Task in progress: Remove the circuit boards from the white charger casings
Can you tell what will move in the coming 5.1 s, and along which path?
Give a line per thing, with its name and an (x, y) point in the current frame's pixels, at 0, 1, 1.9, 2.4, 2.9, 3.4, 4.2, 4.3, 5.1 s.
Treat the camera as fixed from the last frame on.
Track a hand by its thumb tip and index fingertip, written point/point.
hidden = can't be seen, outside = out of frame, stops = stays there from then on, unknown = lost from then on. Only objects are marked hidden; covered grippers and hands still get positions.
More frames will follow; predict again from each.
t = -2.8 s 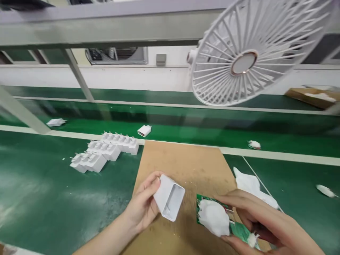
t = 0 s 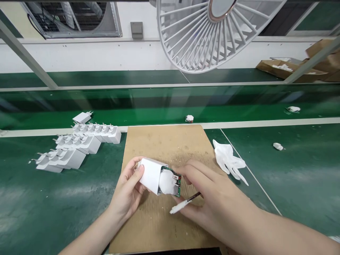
white charger casing: (152, 176) (153, 176) (155, 180) (159, 171) (145, 168) (147, 170) (153, 176) (153, 176) (153, 179)
circuit board with white paste: (169, 181) (170, 182) (161, 184) (159, 174) (145, 170) (148, 173) (155, 178) (154, 179) (157, 182)
circuit board with white paste: (189, 118) (189, 118) (189, 118) (189, 118) (145, 119) (156, 148) (158, 150) stops
tweezers with white-wrapped end: (187, 202) (187, 202) (209, 224) (175, 183) hidden hidden (201, 198) (196, 201) (197, 198)
left hand: (145, 163)/(146, 158) (146, 163)/(148, 160) (149, 164)/(150, 163) (144, 175)/(155, 159) (151, 171)/(148, 159) (153, 175)/(151, 161) (161, 180)/(157, 167) (161, 181)/(157, 169) (163, 185)/(159, 173)
right hand: (182, 192)/(170, 176) (183, 194)/(173, 178) (180, 203)/(170, 179) (168, 175)/(157, 169) (143, 119)/(145, 116) (152, 150)/(156, 145) (179, 187)/(156, 186) (177, 190)/(156, 190) (175, 187)/(157, 188)

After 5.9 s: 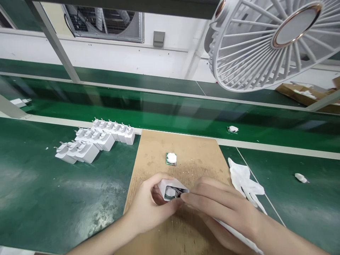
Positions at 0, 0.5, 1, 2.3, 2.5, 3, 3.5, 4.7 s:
white charger casing: (173, 190) (162, 171) (172, 122) (162, 118) stops
circuit board with white paste: (174, 193) (162, 171) (170, 124) hidden hidden hidden hidden hidden
circuit board with white paste: (233, 130) (233, 130) (233, 130) (223, 195) (218, 195) (213, 190) stops
tweezers with white-wrapped end: (227, 227) (181, 177) (169, 129) (242, 233) (235, 233) (228, 229) (226, 229) (225, 237)
left hand: (183, 198)/(177, 184) (170, 175)/(165, 165) (138, 132)/(130, 124) (165, 167)/(162, 163) (163, 167)/(161, 162) (164, 168)/(161, 163) (164, 169)/(161, 164) (165, 171)/(162, 164)
right hand: (203, 205)/(182, 204) (183, 185)/(172, 174) (170, 127)/(172, 123) (217, 202)/(212, 184) (215, 204)/(210, 186) (218, 194)/(208, 183) (216, 193)/(207, 182) (212, 200)/(204, 186)

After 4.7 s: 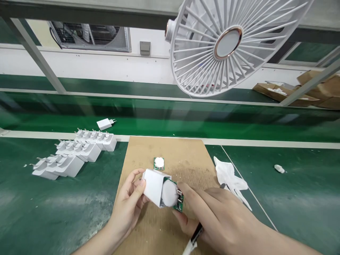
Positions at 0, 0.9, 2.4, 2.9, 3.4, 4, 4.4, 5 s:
white charger casing: (156, 187) (158, 191) (144, 201) (150, 202) (149, 206) (148, 205) (143, 203) (140, 199)
circuit board with white paste: (172, 193) (166, 196) (154, 208) (160, 210) (161, 215) (161, 211) (156, 207) (155, 194)
tweezers with white-wrapped end: (195, 237) (212, 236) (180, 221) (213, 227) (200, 247) (204, 231) (192, 230) (165, 196)
left hand: (146, 177)/(145, 170) (149, 177)/(152, 172) (160, 215)/(163, 192) (167, 215)/(168, 210) (170, 221)/(168, 210) (167, 219)/(166, 208) (167, 215)/(161, 212) (157, 199)/(156, 177)
right hand: (184, 201)/(180, 188) (176, 225)/(172, 181) (167, 225)/(156, 195) (195, 249)/(180, 222) (174, 225)/(167, 228) (173, 217)/(165, 222) (166, 209)/(159, 210) (159, 197)/(150, 184)

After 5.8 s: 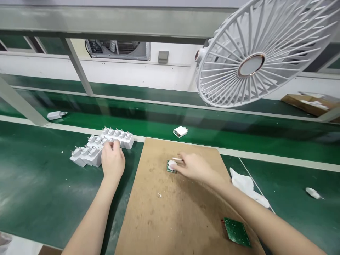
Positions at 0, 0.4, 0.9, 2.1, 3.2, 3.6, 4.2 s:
white charger casing: (113, 145) (141, 154) (162, 170) (176, 208) (176, 210) (175, 210) (174, 220)
circuit board with white paste: (172, 166) (171, 165) (189, 169) (206, 208) (200, 215) (200, 214) (184, 224)
tweezers with white-wrapped end: (178, 159) (186, 166) (202, 179) (239, 237) (225, 254) (224, 252) (203, 230)
left hand: (120, 148)/(121, 143) (134, 151)/(127, 142) (154, 165)/(156, 156) (170, 197)/(179, 195) (171, 195)/(178, 192) (171, 196)/(179, 194) (169, 189)/(177, 196)
right hand: (173, 163)/(177, 159) (171, 169)/(172, 160) (195, 177)/(193, 166) (218, 218)/(210, 200) (211, 230)/(216, 233) (208, 228)/(215, 231) (190, 223)/(176, 200)

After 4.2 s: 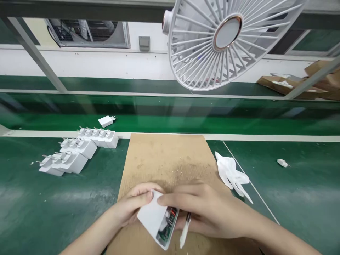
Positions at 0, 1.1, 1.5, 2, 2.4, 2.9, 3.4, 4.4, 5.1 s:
white charger casing: (158, 220) (153, 197) (155, 199) (154, 198) (155, 199) (154, 203) (155, 201) (148, 195) (176, 125)
circuit board with white paste: (167, 225) (157, 202) (159, 204) (158, 201) (160, 204) (159, 208) (160, 206) (154, 198) hidden
tweezers with white-wrapped end: (186, 227) (197, 228) (202, 229) (200, 216) (175, 210) (194, 233) (204, 234) (165, 214) (192, 149)
left hand: (153, 187)/(163, 191) (162, 211)/(163, 184) (164, 213)/(163, 186) (163, 207)/(163, 188) (164, 212)/(164, 189) (165, 218)/(162, 192) (163, 214)/(161, 186) (157, 200)/(152, 165) (119, 136)/(113, 130)

